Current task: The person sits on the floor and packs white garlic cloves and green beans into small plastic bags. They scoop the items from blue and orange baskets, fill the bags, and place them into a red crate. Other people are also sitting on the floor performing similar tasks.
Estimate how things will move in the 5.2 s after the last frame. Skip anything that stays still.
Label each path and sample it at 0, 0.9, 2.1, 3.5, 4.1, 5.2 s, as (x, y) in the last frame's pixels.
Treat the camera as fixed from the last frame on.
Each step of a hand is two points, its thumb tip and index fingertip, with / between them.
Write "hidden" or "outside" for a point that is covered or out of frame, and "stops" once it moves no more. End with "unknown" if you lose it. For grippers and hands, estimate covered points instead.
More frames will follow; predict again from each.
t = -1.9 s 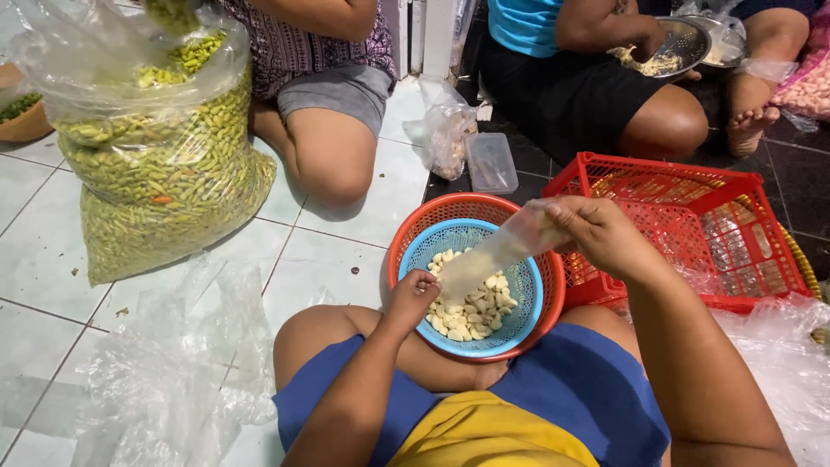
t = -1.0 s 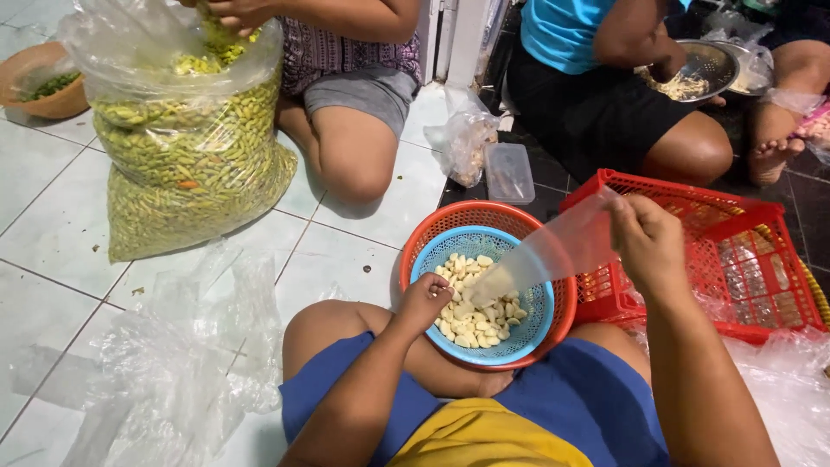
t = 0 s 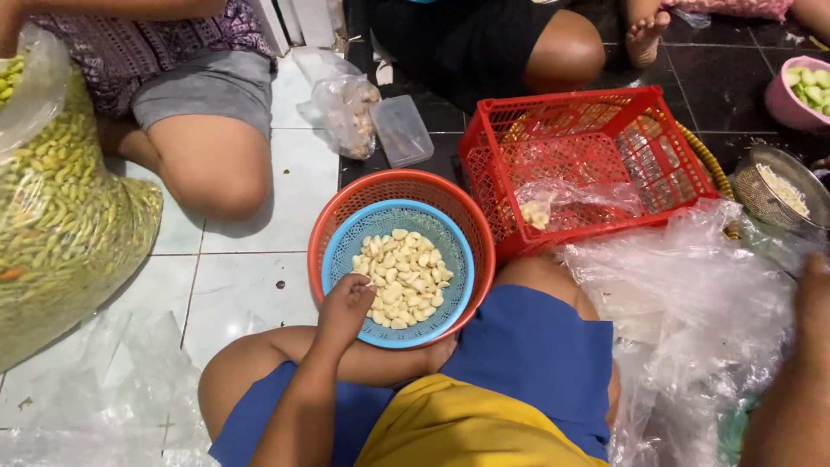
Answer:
clear plastic bag of garlic: (536, 210) (558, 152) (424, 351) (375, 309) (394, 275) (459, 234)
left hand: (373, 288)/(371, 284) (384, 286)/(382, 283) (428, 322)/(429, 313) (344, 302)/(356, 298) (254, 297)/(275, 304) (286, 296)/(286, 293)
right hand: (812, 241)/(803, 272) (561, 168)/(563, 173) (452, 275)/(453, 281) (406, 327)/(389, 283) (448, 248)/(441, 247) (496, 212)/(507, 208)

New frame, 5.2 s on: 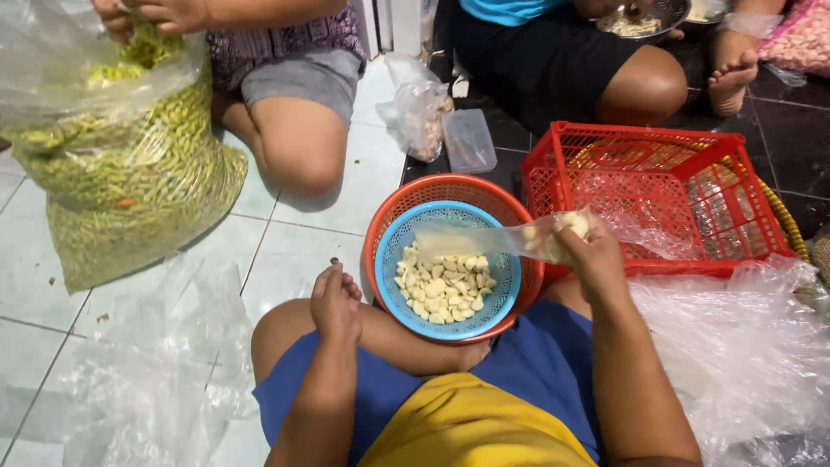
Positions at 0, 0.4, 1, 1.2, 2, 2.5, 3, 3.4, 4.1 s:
clear plastic bag of garlic: (512, 239) (511, 238) (485, 240) (492, 234) (488, 235) (469, 237) (493, 229) (502, 222) outside
right hand: (553, 223)/(563, 222) (527, 217)/(545, 208) (503, 219)/(512, 203) (502, 221)/(513, 201) (500, 213)/(503, 213) (510, 208)/(507, 191) (522, 198)/(524, 179) (530, 182)/(536, 187) outside

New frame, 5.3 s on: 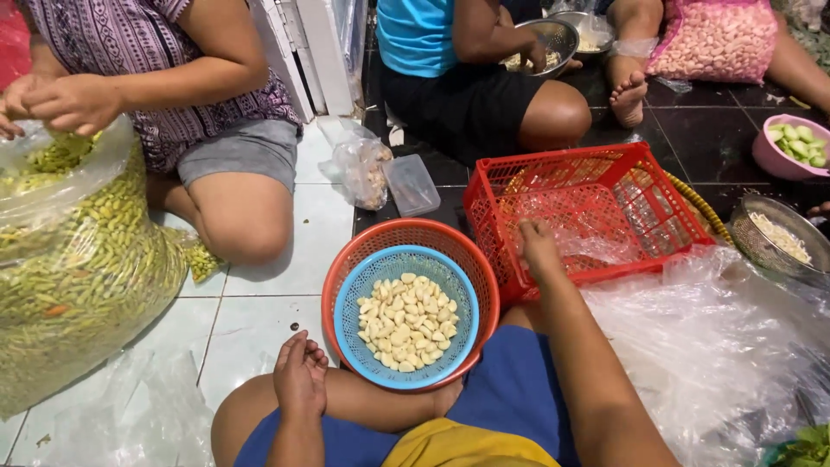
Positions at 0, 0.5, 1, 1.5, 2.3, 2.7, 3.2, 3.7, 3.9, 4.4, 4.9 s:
red plastic crate: (584, 218) (574, 209) (579, 212) (557, 215) (542, 217) (541, 220) (515, 239) (519, 227) (513, 229) (508, 215) (508, 215)
blue basket of garlic cloves: (406, 317) (406, 317) (406, 317) (406, 317) (412, 311) (410, 317) (239, 372) outside outside outside outside
left hand: (303, 338)/(305, 333) (310, 336)/(310, 334) (313, 333)/(315, 330) (313, 332)/(312, 327) (361, 342)/(341, 335) (363, 350)/(348, 355) (170, 463)/(159, 447) outside outside (238, 309)/(207, 296) (223, 307)/(214, 310)
right hand: (525, 219)/(519, 227) (523, 226)/(515, 226) (555, 220)/(551, 220) (553, 221)/(556, 225) (547, 223)/(547, 223) (543, 225)/(546, 228) (539, 227)/(539, 227) (534, 230)/(534, 230) (524, 232)/(526, 232) (572, 222)/(560, 226) (461, 255)/(456, 252)

